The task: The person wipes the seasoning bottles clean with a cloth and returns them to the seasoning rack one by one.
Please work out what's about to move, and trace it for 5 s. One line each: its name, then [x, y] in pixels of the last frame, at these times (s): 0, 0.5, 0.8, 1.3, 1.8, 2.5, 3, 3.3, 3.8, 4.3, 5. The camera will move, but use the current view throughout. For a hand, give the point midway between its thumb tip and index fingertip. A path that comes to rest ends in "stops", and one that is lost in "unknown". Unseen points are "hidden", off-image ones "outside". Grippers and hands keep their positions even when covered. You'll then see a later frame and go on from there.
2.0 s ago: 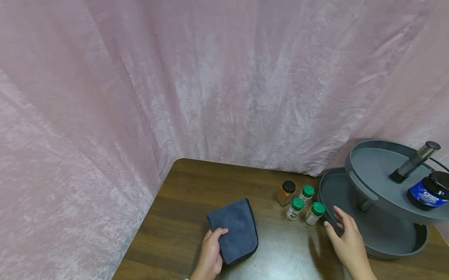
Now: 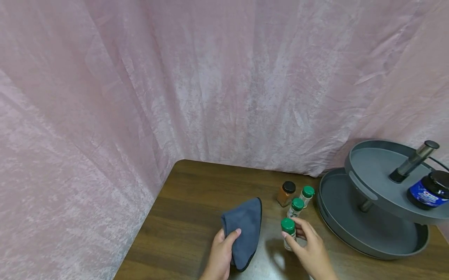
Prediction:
dark gray cloth: [245, 229] [250, 232] [250, 233] [258, 234] [251, 235] [254, 234] [250, 234] [251, 234] [255, 236] [251, 232] [247, 230]
green-capped seasoning bottle: [288, 233] [268, 245] [269, 246] [273, 250] [269, 248] [269, 250] [269, 246] [270, 243] [268, 250] [263, 247] [257, 253]
left hand: [239, 225] [249, 232] [250, 236] [258, 235] [251, 237] [254, 237] [251, 235] [251, 236] [254, 233] [250, 234] [250, 237]
right hand: [283, 224] [261, 237] [260, 236] [259, 243] [257, 242] [256, 244] [255, 240] [258, 235] [254, 243] [254, 239] [253, 238]

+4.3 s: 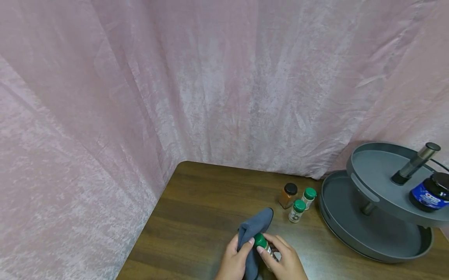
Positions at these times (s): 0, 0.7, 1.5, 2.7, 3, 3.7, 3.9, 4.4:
green-capped seasoning bottle: [265, 248] [259, 254] [266, 246] [265, 238] [258, 246] [267, 238] [265, 240] [257, 248]
right hand: [256, 240] [254, 239] [265, 229] [265, 227] [257, 235] [267, 228] [264, 231] [257, 239]

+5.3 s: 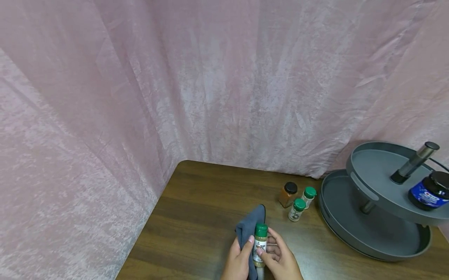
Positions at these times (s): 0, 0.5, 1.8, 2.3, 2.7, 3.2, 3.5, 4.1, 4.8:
dark gray cloth: [248, 231] [248, 231] [249, 231] [250, 232] [248, 230] [252, 234] [248, 232] [252, 233] [253, 241]
green-capped seasoning bottle: [260, 245] [260, 244] [262, 241] [263, 239] [260, 244] [266, 236] [260, 242] [265, 239] [269, 235]
right hand: [259, 235] [260, 236] [263, 232] [262, 230] [260, 236] [264, 228] [258, 235] [262, 233] [267, 228]

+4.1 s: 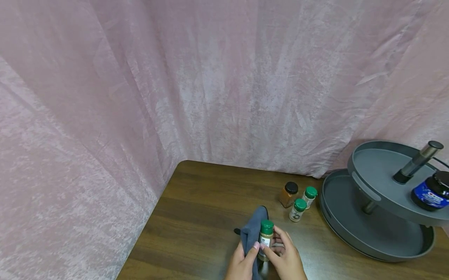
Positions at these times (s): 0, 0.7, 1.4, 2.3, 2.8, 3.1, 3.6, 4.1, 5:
dark gray cloth: [252, 234] [253, 241] [250, 251] [255, 254] [255, 251] [256, 253] [250, 253] [254, 252] [249, 246]
left hand: [256, 236] [249, 235] [246, 236] [247, 236] [244, 234] [246, 237] [242, 234] [244, 236] [240, 229]

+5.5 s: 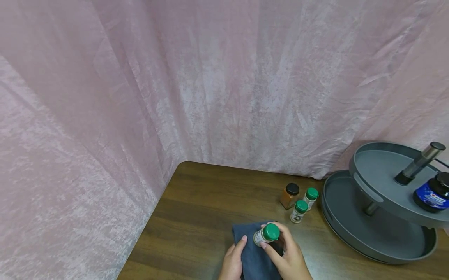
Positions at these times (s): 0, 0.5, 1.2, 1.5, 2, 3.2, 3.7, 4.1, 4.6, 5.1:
green-capped seasoning bottle: [266, 235] [269, 236] [292, 225] [313, 218] [345, 201] [397, 162] [399, 173] [398, 176] [398, 176] [413, 185]
right hand: [262, 232] [266, 231] [291, 220] [312, 213] [347, 196] [406, 164] [405, 174] [402, 176] [401, 177] [414, 177]

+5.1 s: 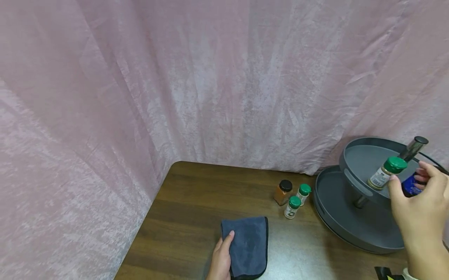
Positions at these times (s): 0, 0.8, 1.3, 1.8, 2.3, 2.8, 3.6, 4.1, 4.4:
gray two-tier rotating seasoning rack: [380, 194] [384, 193] [378, 186] [378, 183] [379, 187] stops
right hand: [400, 170] [336, 178] [340, 183] [353, 191] [375, 203] [400, 206] [410, 207] [346, 210] [318, 216]

